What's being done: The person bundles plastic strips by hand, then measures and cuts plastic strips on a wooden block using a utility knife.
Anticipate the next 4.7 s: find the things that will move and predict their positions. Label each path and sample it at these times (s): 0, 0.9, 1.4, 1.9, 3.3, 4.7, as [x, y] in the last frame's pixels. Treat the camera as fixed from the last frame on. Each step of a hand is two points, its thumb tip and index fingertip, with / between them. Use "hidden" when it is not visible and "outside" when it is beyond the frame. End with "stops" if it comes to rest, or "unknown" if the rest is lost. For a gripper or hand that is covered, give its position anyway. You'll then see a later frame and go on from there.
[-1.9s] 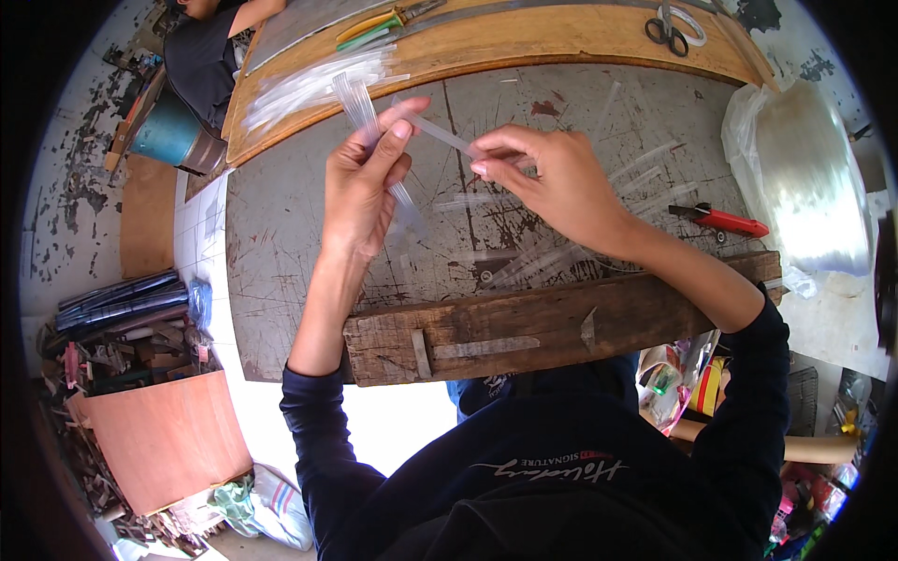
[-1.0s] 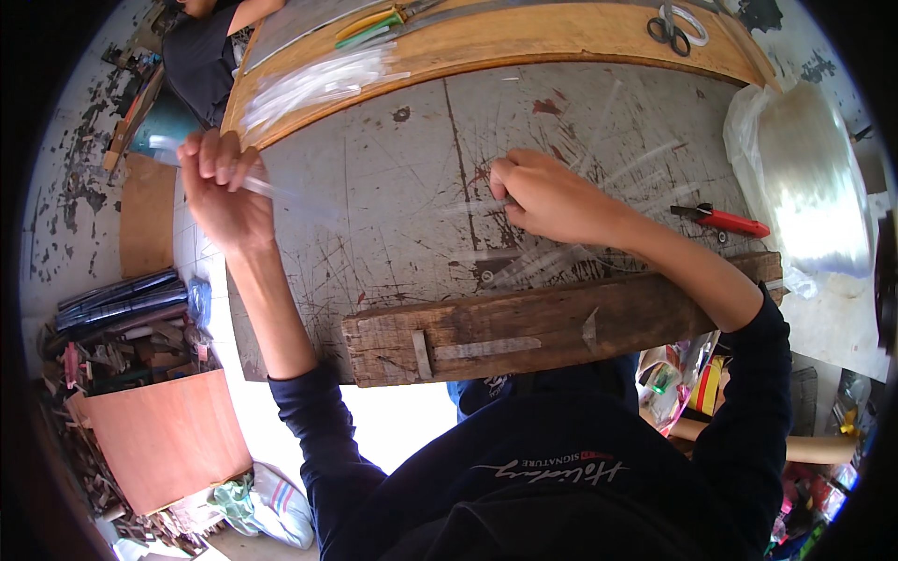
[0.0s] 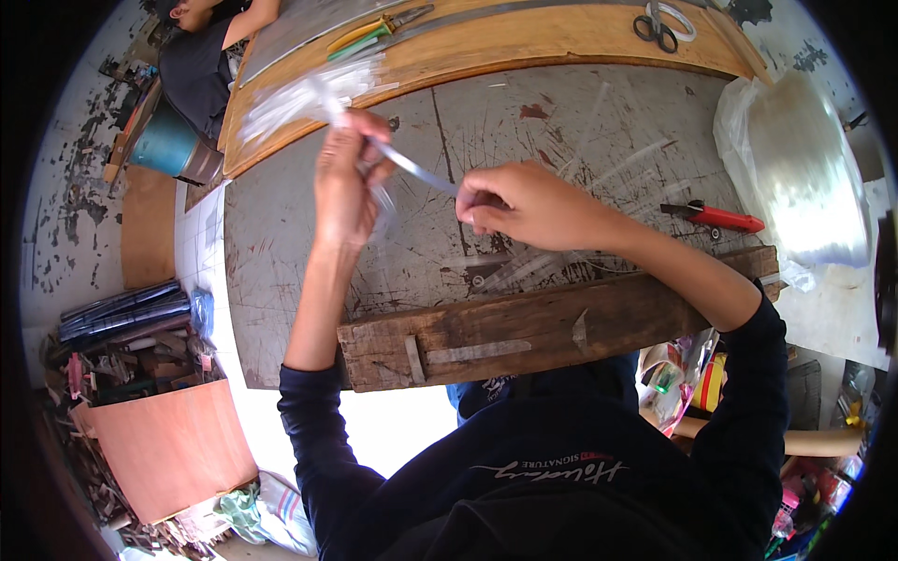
bundle of clear plastic strips: [358, 151] [218, 157] [386, 132] [426, 130] [249, 142] [221, 158]
small bunch of clear plastic strips: [526, 266] [494, 186] [500, 105] [468, 121] hidden hidden
left hand: [347, 118]/[372, 129] [142, 132]/[144, 149] [406, 88]/[425, 88] [452, 101]/[465, 101] [162, 113]/[184, 121] [151, 126]/[161, 142]
right hand: [464, 212]/[470, 212] [538, 205]/[540, 197] [506, 131]/[493, 123] [482, 141]/[480, 136] [533, 216]/[533, 206] [527, 227]/[527, 211]

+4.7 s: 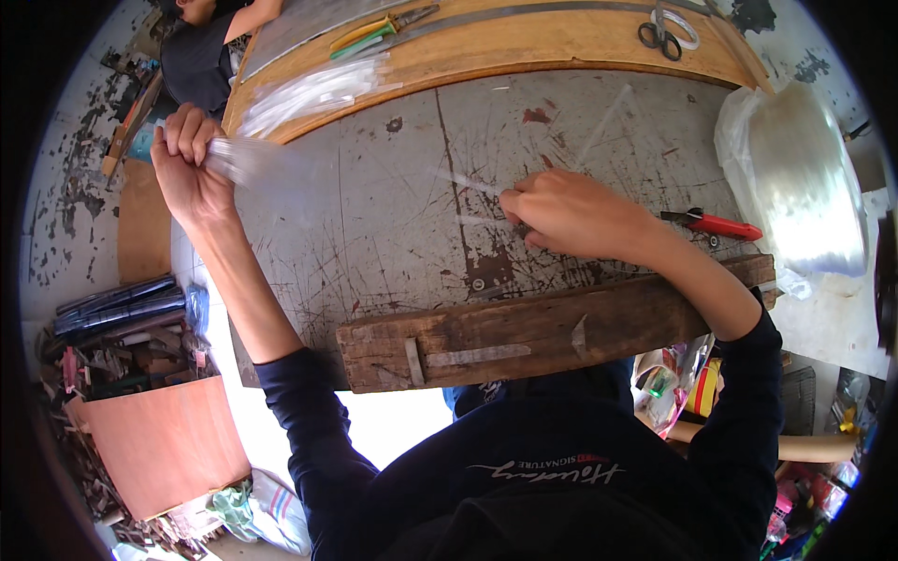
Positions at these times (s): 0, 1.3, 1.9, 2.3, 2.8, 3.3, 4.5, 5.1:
bundle of clear plastic strips: [224, 154] [265, 158] [299, 140] [386, 126] [283, 131] [231, 157] [281, 143] [426, 129]
clear plastic strip: [474, 184] [474, 184] [480, 187] [495, 159] hidden hidden hidden hidden
clear plastic strip: [484, 222] [484, 222] [484, 222] [484, 222] [484, 222] [451, 181] hidden hidden
clear plastic strip: hidden hidden hidden hidden hidden [599, 251] hidden [478, 181]
left hand: [155, 120]/[165, 136] [199, 89]/[205, 92] [263, 64]/[272, 80] [373, 65]/[406, 105] [215, 73]/[264, 75] [146, 115]/[159, 139] [219, 78]/[228, 106] [452, 113]/[455, 138]
right hand: [527, 231]/[528, 215] [556, 215]/[552, 205] [544, 209]/[542, 201] [487, 142]/[489, 137] [431, 147]/[447, 130] [532, 208]/[522, 190] [528, 220]/[516, 203] [463, 144]/[466, 140]

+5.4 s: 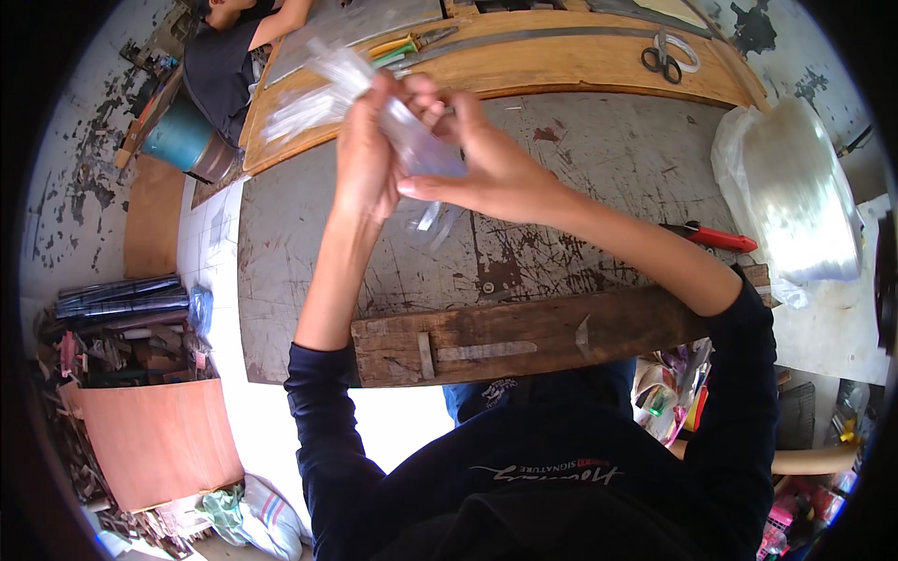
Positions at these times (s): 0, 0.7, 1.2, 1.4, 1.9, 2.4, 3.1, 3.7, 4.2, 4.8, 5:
bundle of clear plastic strips: [397, 129] [226, 161] [351, 147] [417, 161] [395, 156] [426, 157] [344, 77] [344, 94] hidden hidden hidden
long clear plastic strip band: hidden hidden hidden hidden hidden hidden hidden hidden hidden [820, 308] [870, 305]
clear plastic strip: hidden hidden [561, 189] [523, 193] hidden hidden hidden hidden hidden hidden hidden
left hand: [378, 74]/[400, 83] [172, 131]/[170, 150] [321, 82]/[321, 93] [428, 95]/[445, 103] [368, 77]/[384, 81] [421, 80]/[455, 84] [265, 58]/[283, 59] [270, 112]/[255, 129] [123, 160]/[124, 134] [232, 331]/[234, 305] [229, 332]/[230, 308]
right hand: [406, 189]/[432, 119] [569, 267]/[567, 228] [527, 104]/[532, 121] [493, 91]/[489, 105] [437, 184]/[453, 211] [436, 145]/[460, 160] [378, 106]/[390, 108] [391, 85]/[397, 47] [738, 286]/[733, 260] [831, 301]/[821, 295] unknown

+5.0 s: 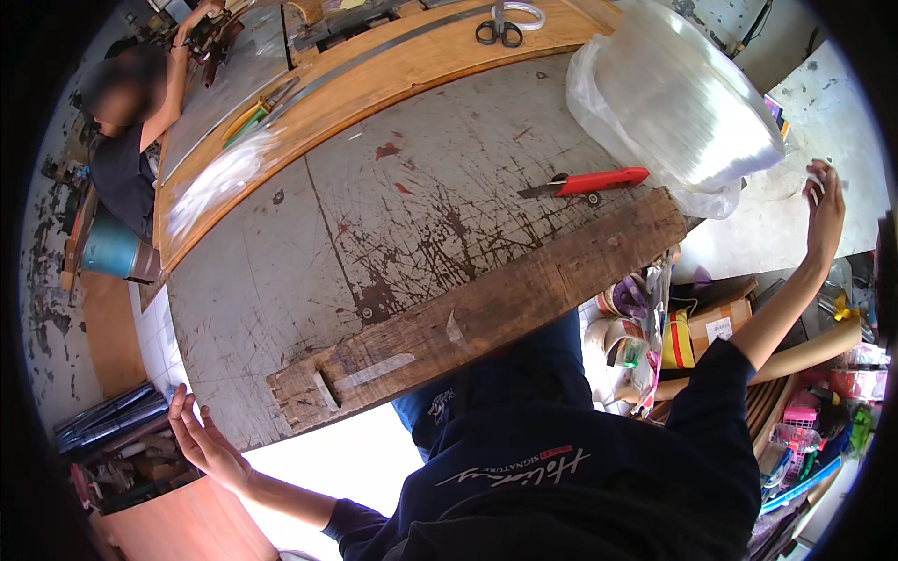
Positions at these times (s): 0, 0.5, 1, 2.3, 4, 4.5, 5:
long clear plastic strip band: [815, 182] [720, 239] [407, 363] [398, 388] [454, 391] [366, 391] [365, 382]
left hand: [182, 413]/[177, 393] [290, 372]/[255, 324] [370, 400]/[360, 375] [480, 420]/[473, 393] [433, 419]/[410, 403] [344, 403]/[320, 401] [357, 404]/[332, 388]
right hand: [826, 172]/[812, 161] [545, 34]/[527, 25] [479, 338]/[480, 317] [468, 427]/[450, 413] [494, 395]/[463, 345] [387, 384]/[383, 376] [377, 376]/[384, 372]

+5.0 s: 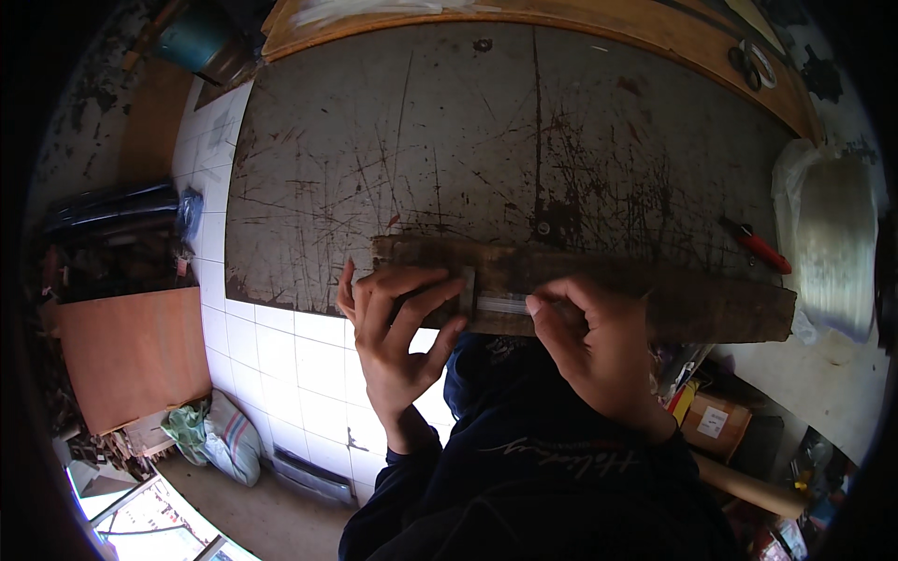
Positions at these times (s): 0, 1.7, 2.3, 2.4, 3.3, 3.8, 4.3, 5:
red utility knife: [759, 245] [759, 245] [759, 245] [759, 245] [749, 243] [812, 370] [694, 367] [687, 380]
long clear plastic strip band: [505, 303] [612, 317] [626, 312] [629, 312] [591, 313] [596, 312] [591, 313] [585, 318]
left hand: [467, 319]/[454, 289] [486, 331]/[464, 306] [470, 328]/[445, 304] [477, 327]/[449, 304] [676, 342]/[699, 323] [677, 341]/[706, 327] [669, 337]/[700, 325] [687, 341]/[693, 328]
right hand: [534, 306]/[538, 305] [745, 333]/[751, 326] [747, 323]/[754, 323] [745, 324]/[755, 325] [764, 255]/[770, 225] [805, 372]/[810, 338] [687, 386]/[696, 367] [675, 389]/[687, 387]

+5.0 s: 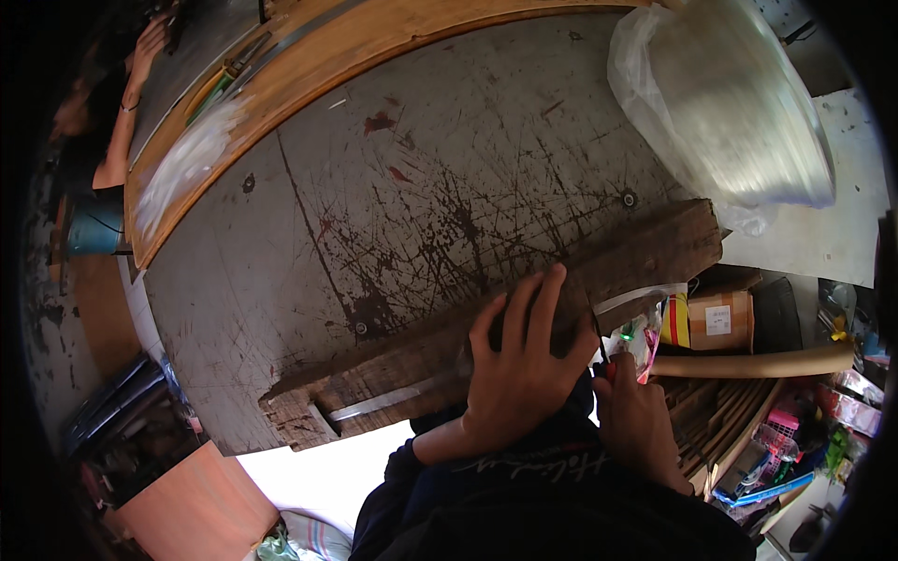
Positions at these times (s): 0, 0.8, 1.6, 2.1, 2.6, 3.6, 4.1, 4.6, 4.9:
red utility knife: [608, 365] [650, 366] [634, 285] [717, 231] [737, 291] [799, 270] [682, 314] [458, 414] [442, 398]
long clear plastic strip band: [442, 379] hidden hidden hidden hidden [397, 449] [482, 377] [411, 402] [375, 412]
cut length of clear plastic strips: hidden [433, 379] [432, 323] hidden hidden hidden hidden hidden hidden
left hand: [576, 339]/[575, 324] [569, 321]/[563, 311] [606, 254]/[638, 204] [528, 324]/[467, 264] [619, 368]/[584, 296] [340, 518]/[326, 493] [403, 428]/[386, 416] [423, 406]/[403, 405] [357, 426]/[336, 427]
right hand: [594, 384]/[611, 371] [637, 381]/[632, 382] [644, 252]/[641, 253] [736, 209]/[733, 209] [731, 270]/[725, 259] [782, 262]/[786, 253] [628, 331]/[629, 311] [452, 408]/[428, 382] [431, 407]/[415, 387]

